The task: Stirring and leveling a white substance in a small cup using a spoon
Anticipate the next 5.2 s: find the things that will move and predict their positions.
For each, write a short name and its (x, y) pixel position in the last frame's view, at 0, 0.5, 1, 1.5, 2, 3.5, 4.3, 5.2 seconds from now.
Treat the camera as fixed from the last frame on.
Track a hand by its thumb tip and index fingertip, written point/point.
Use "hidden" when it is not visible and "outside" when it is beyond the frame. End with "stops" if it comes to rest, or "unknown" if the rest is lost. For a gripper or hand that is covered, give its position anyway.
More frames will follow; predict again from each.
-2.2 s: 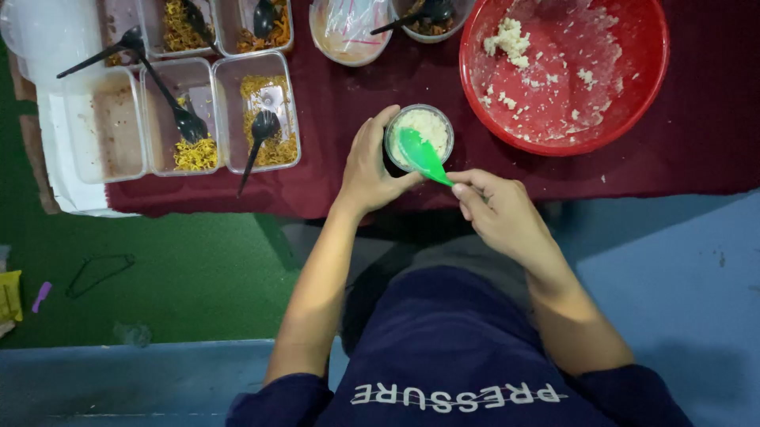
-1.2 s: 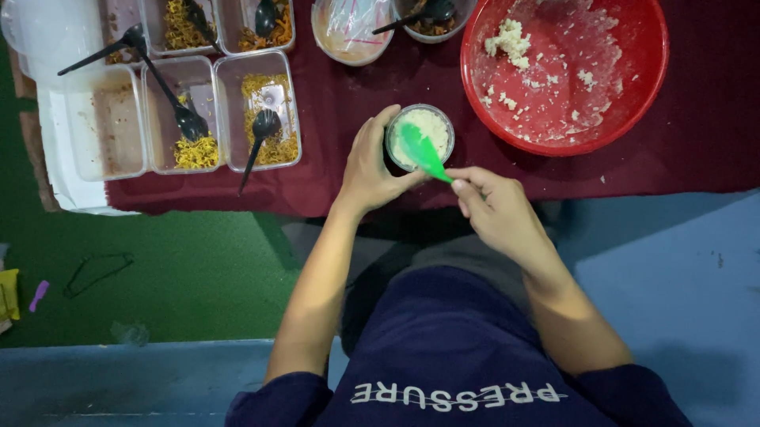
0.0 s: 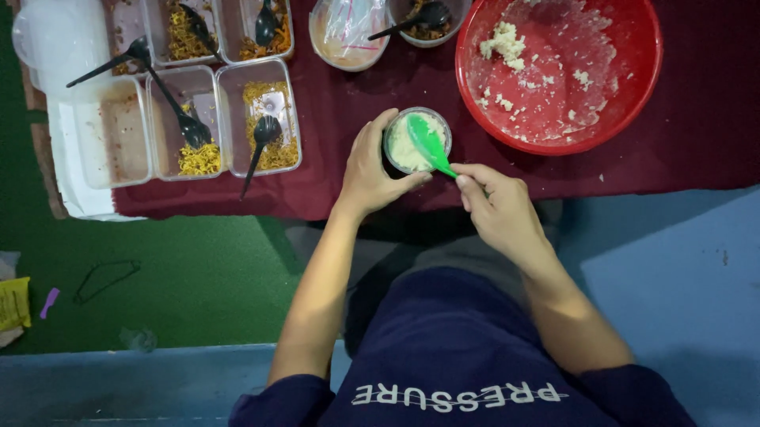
green plastic spoon: (433, 151) (427, 160) (416, 166) (414, 171) (433, 149) (423, 163) (417, 166) (410, 160)
left hand: (428, 179)/(393, 111) (424, 178)/(395, 110) (424, 179)/(395, 111) (421, 183)/(399, 109) (426, 181)/(402, 108) (388, 147)/(384, 126) (343, 380)/(349, 333) (348, 288)/(347, 302)
right hand: (465, 178)/(449, 168) (456, 188)/(442, 177) (450, 189)/(435, 182) (452, 191)/(435, 183) (467, 177)/(452, 168) (457, 186)/(440, 181) (453, 186)/(438, 175) (443, 180)/(430, 171)

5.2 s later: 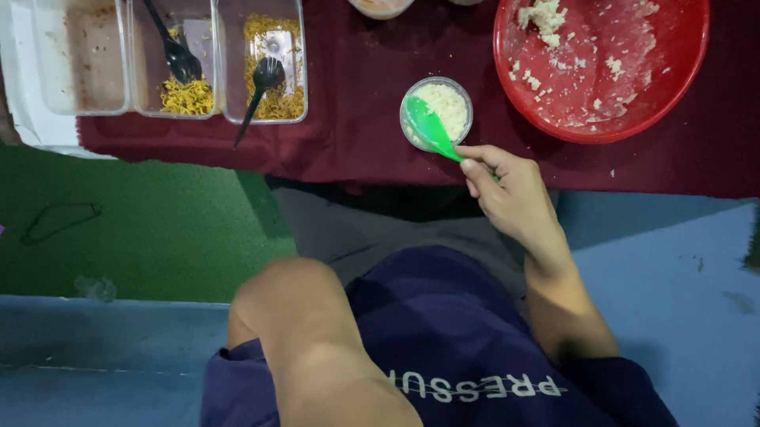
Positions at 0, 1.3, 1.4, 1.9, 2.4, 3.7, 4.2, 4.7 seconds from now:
green plastic spoon: (437, 135) (444, 140) (449, 132) (440, 138) (450, 123) (443, 134) stops
small clear cup of white food: (436, 114) (436, 114) (436, 114) (434, 128) stops
left hand: (343, 262)/(339, 276) (403, 171)/(373, 180) (409, 165)/(369, 140) (441, 174)/(418, 96) stops

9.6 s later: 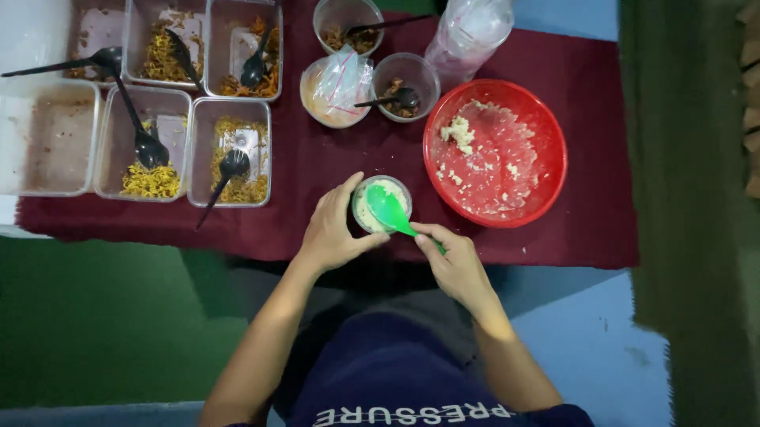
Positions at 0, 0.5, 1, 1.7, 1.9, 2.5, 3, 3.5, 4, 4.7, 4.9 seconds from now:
green plastic spoon: (394, 215) (398, 211) (401, 212) (403, 208) (409, 203) (395, 212) (400, 208) (393, 206) (393, 192) (391, 196) (395, 191)
small clear cup of white food: (381, 205) (387, 197) (390, 199) (388, 200) (387, 201) (385, 202) (386, 198) (385, 192) stops
left hand: (386, 243)/(360, 174) (394, 234)/(367, 168) (398, 234)/(370, 169) (388, 235)/(369, 176) (386, 235)/(368, 173) (391, 236)/(369, 173) (391, 236)/(370, 170) (387, 224)/(366, 162) stops
right hand: (420, 234)/(406, 223) (420, 230)/(410, 218) (423, 227)/(413, 218) (423, 229)/(413, 224) (430, 226)/(419, 221) (425, 234)/(411, 229) (426, 237)/(412, 230) (423, 229)/(410, 221) (419, 216)/(407, 211) stops

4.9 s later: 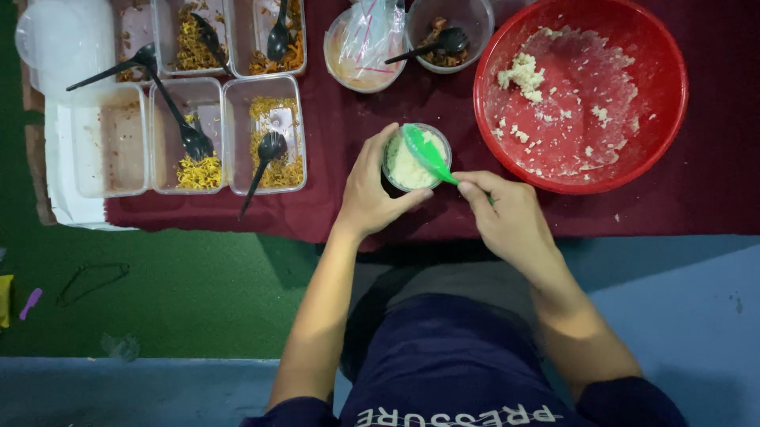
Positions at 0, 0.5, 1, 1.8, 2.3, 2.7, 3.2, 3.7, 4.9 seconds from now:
green plastic spoon: (433, 159) (430, 166) (433, 162) (433, 163) (428, 171) (430, 170) (434, 161) (427, 166) (567, 90)
right hand: (465, 186)/(448, 180) (464, 191)/(447, 185) (467, 185)/(450, 179) (467, 188)/(451, 183) (464, 195)/(445, 192) (468, 192)/(449, 191) (467, 187)/(451, 183) (461, 187)/(446, 185) (594, 126)/(596, 94)

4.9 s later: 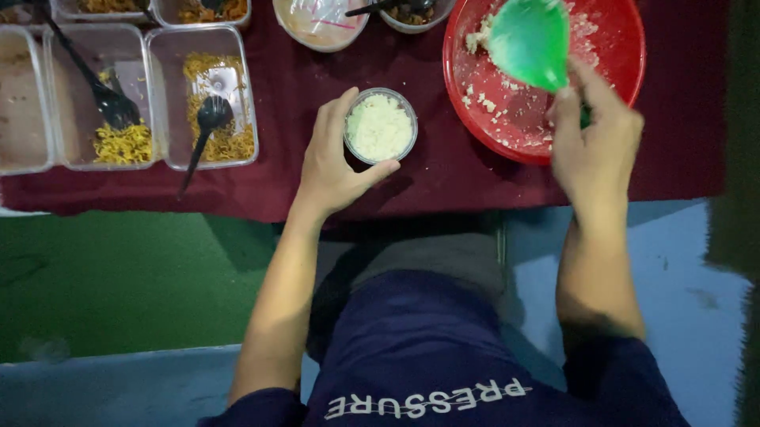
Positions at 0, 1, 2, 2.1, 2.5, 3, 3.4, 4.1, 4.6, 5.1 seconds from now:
green plastic spoon: (539, 55) (528, 53) (555, 75) (533, 90) (470, 84) (523, 102) (485, 105) (475, 91) (402, 116) (400, 134)
left hand: (396, 164)/(354, 91) (394, 166)/(351, 92) (443, 146)/(446, 124) (443, 145)/(445, 125) (445, 146)/(444, 127) (447, 146)/(443, 126) (448, 147)/(445, 127) (405, 165)/(353, 98) (399, 170)/(351, 110) (400, 171)/(350, 118)
right hand: (565, 93)/(567, 59) (556, 82)/(552, 44) (574, 106)/(574, 90) (553, 113)/(552, 82) (511, 107)/(496, 80) (551, 125)/(549, 121) (514, 113)/(520, 136) (510, 107)/(488, 99) (443, 147)/(431, 114) (441, 160)/(428, 132)

